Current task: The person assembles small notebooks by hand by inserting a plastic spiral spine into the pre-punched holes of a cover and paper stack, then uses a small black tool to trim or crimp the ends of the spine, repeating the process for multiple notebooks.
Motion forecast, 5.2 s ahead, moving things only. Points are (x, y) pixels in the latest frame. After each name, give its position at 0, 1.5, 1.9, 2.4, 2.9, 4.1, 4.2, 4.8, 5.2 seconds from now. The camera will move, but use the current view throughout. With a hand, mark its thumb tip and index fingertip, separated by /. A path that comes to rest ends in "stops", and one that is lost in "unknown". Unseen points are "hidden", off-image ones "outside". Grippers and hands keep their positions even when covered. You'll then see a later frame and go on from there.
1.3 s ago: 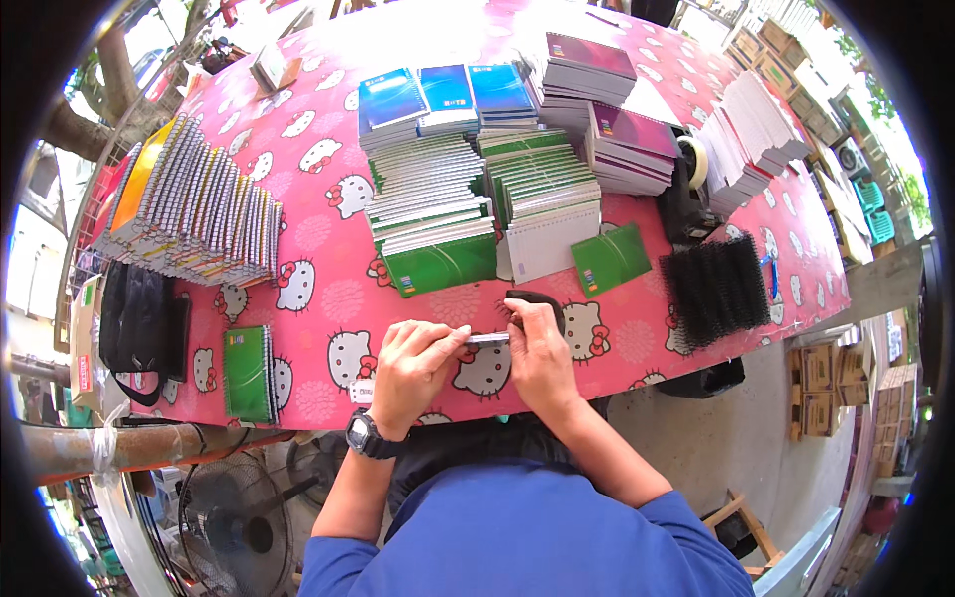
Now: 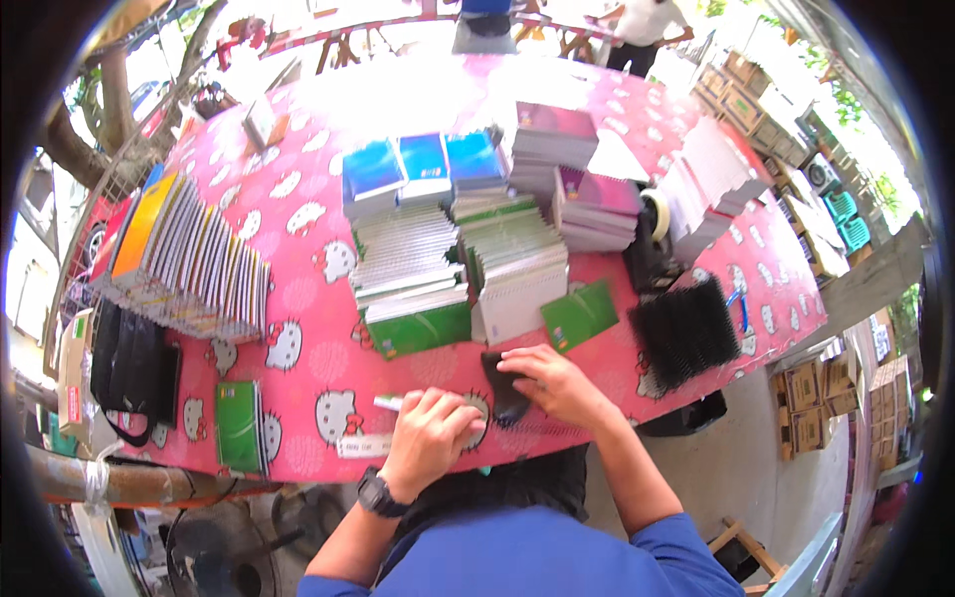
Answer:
small green notebook: (422, 406) (433, 420) (431, 407) (434, 413) (434, 417) (438, 403) (434, 406) (368, 401) (232, 419)
small black rubber tool: (504, 385) (473, 410) (474, 418) (466, 416) (452, 401) (477, 371) stops
black spiral coil: (504, 424) (503, 437) (507, 438) (508, 432) (487, 429) (449, 397) (444, 401) (362, 376) (250, 421)
left hand: (482, 431)/(478, 409) (453, 427)/(447, 384) (434, 410)/(382, 356) (438, 418)/(409, 402) (446, 421)/(416, 402) (453, 410)/(435, 394) (450, 409)/(435, 397) (323, 394)/(307, 382) (221, 440)/(191, 443)
right hand: (512, 395)/(499, 367) (492, 429)/(478, 402) (482, 428)/(466, 402) (478, 422)/(459, 399) (468, 409)/(450, 397) (445, 416)/(449, 389) (446, 414)/(452, 391) (457, 410)/(470, 327) (536, 363)/(536, 337)

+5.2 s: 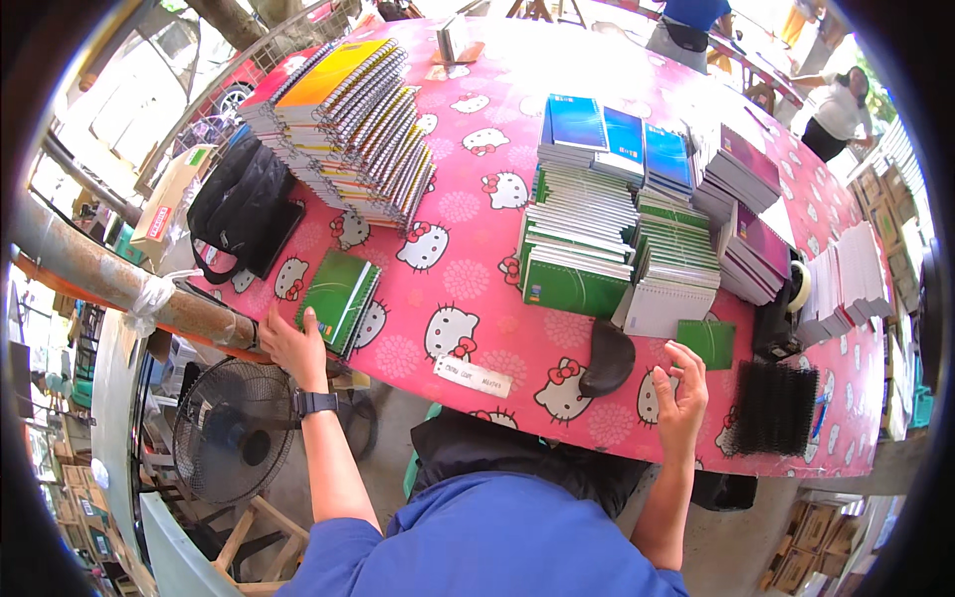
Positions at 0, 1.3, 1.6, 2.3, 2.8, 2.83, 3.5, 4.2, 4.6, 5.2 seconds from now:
small green notebook: (575, 291) (578, 277) (544, 310) (540, 342) (545, 353) (547, 353) (540, 355) (540, 355) (522, 359) (525, 357)
black spiral coil: hidden hidden hidden (747, 382) (615, 369) (616, 369) (598, 378) (589, 380) (600, 407) (595, 419)
left hand: (309, 309)/(276, 300) (566, 269)/(575, 250) (515, 307)/(530, 296) (535, 346)/(553, 335) (537, 361)/(553, 351) (539, 360)/(554, 350) (544, 366)/(550, 354) (545, 370)/(554, 358) (557, 396)/(566, 372) (553, 398)/(556, 384)
right hand: (657, 370)/(667, 346) (677, 389)/(680, 378) (718, 400)/(724, 392) (735, 386)/(743, 381) (610, 380)/(614, 358) (611, 376)/(615, 355) (587, 382)/(590, 360) (582, 396)/(583, 364) (603, 376)/(605, 340) (590, 398)/(601, 346)

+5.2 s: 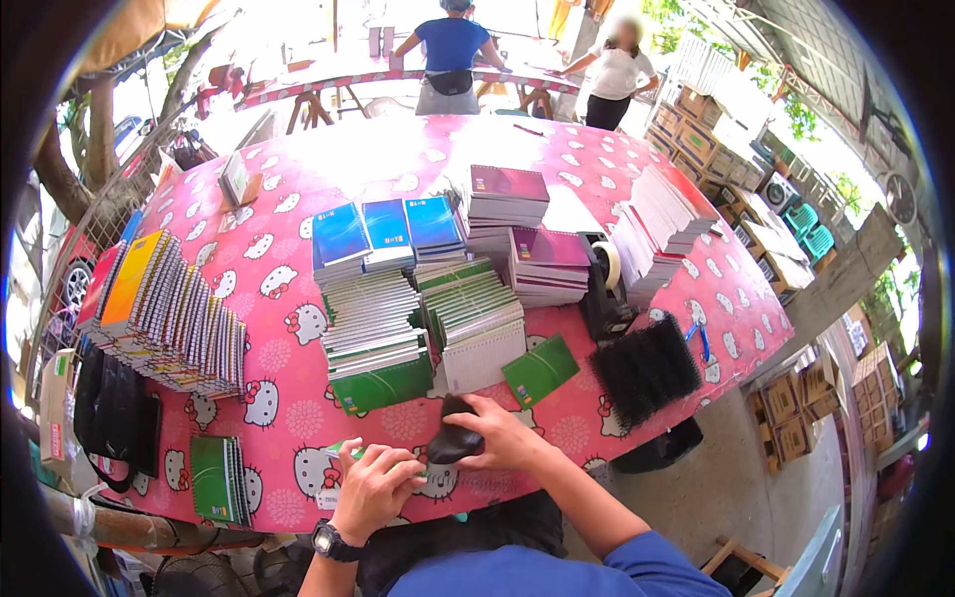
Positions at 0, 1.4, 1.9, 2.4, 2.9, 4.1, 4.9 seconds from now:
small green notebook: (379, 464) (406, 483) (394, 465) (409, 478) (417, 472) (385, 479) (221, 479)
small black rubber tool: (455, 433) (444, 476) (444, 447) (425, 454) (429, 431) (417, 443) (417, 443)
black spiral coil: (472, 482) (470, 501) (476, 482) (457, 485) (420, 465) (391, 474) hidden
left hand: (425, 484)/(419, 472) (420, 490)/(418, 463) (407, 476)/(372, 442) (413, 479)/(383, 459) (415, 472)/(388, 455) (415, 475)/(393, 461) (224, 419)/(222, 417)
right hand: (464, 465)/(446, 418) (461, 484)/(447, 461) (450, 465)/(442, 440) (445, 468)/(427, 452) (433, 445)/(434, 405) (409, 474)/(405, 456) (526, 396)/(528, 380)

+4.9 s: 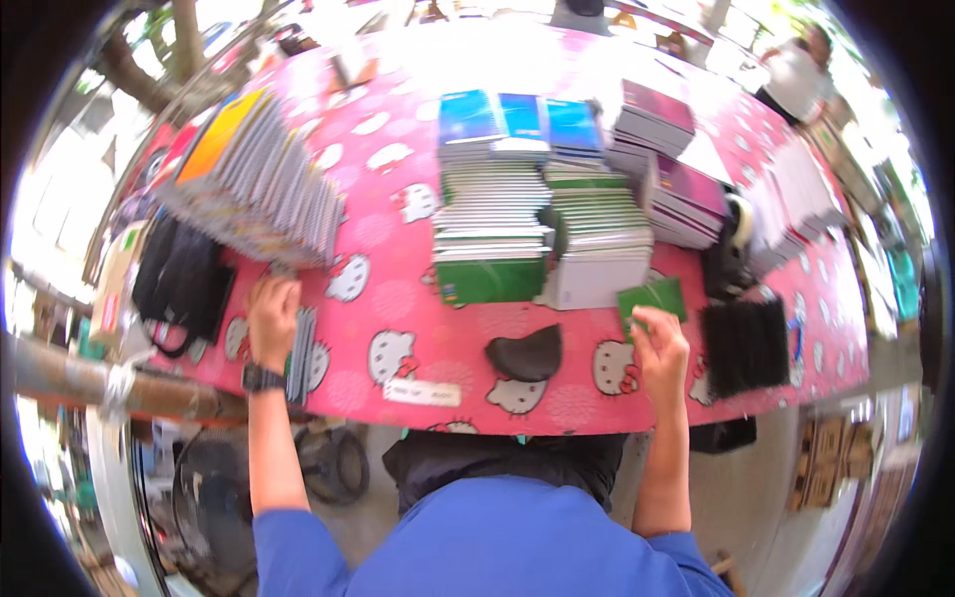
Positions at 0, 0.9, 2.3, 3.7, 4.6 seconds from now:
small green notebook: hidden (596, 288) (519, 344) (518, 352) (516, 356)
small black rubber tool: (525, 354) (598, 365) (635, 321) stops
black spiral coil: hidden hidden hidden (689, 329) (590, 373)
left hand: (301, 289)/(300, 288) (566, 393)/(591, 371) (509, 352)/(492, 312) (538, 365)/(543, 355) (551, 374)/(555, 356)
right hand: (632, 330)/(638, 313) (620, 277)/(630, 250) (546, 326)/(552, 320) (681, 336)/(683, 316) (585, 385)/(576, 352)

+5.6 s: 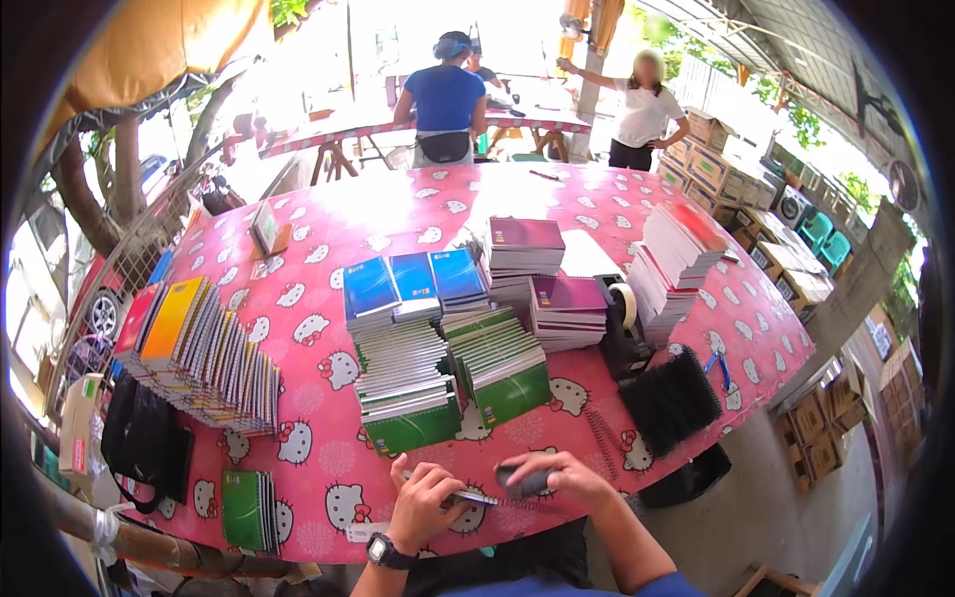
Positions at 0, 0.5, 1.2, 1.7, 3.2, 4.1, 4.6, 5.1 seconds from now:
small green notebook: (452, 491) (452, 497) (445, 487) (473, 493) (475, 501) (222, 491) (239, 506) (240, 506)
small black rubber tool: (525, 481) (497, 499) (475, 484) (521, 451) (518, 452) (518, 452) (515, 459) (527, 462)
black spiral coil: (534, 507) (526, 513) (502, 509) (477, 483) (481, 497) (243, 498) (255, 506) (257, 509)
left hand: (472, 506)/(464, 490) (467, 508)/(460, 469) (424, 483)/(416, 457) (434, 479)/(438, 463) (478, 498)/(477, 488) (198, 515)/(192, 504) (223, 526)/(207, 523) (320, 465)/(300, 445)
right hand: (527, 487)/(512, 474) (506, 499)/(491, 486) (489, 482)/(470, 477) (514, 466)/(519, 434) (472, 506)/(487, 487) (551, 451)/(550, 437) (516, 481)/(515, 449) (535, 476)/(542, 452)

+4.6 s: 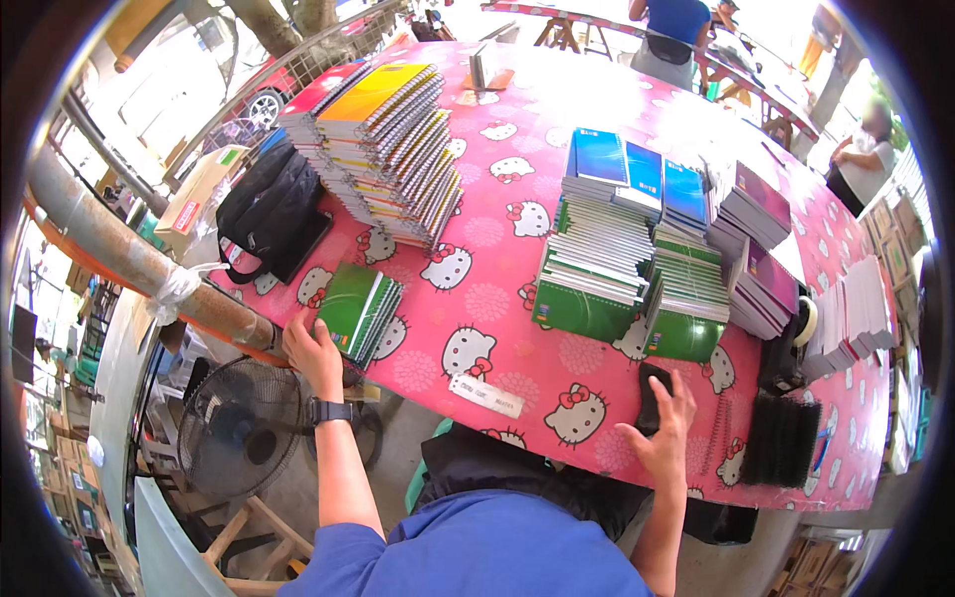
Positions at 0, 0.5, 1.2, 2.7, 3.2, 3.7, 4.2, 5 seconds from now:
small green notebook: (583, 313) (583, 313) (587, 316) (581, 385) (581, 387) (575, 398) (575, 395) (570, 408)
small black rubber tool: (652, 398) (661, 408) (672, 400) (672, 400) (672, 400) (662, 408) (641, 408) (624, 434)
black spiral coil: hidden hidden (709, 411) (644, 422) (631, 425) (635, 445) (632, 458) (611, 463)
left hand: (319, 320)/(302, 312) (468, 301)/(459, 271) (577, 322)/(596, 313) (596, 408)/(613, 401) (593, 410)/(615, 403) (607, 433)/(609, 421) (595, 437)/(603, 423) (573, 422)/(582, 408)
right hand: (634, 420)/(655, 388) (652, 426)/(671, 407) (697, 418)/(711, 420) (631, 426)/(635, 404) (621, 426)/(626, 413) (642, 413)/(649, 381) (624, 440)/(642, 378) (613, 435)/(616, 409)

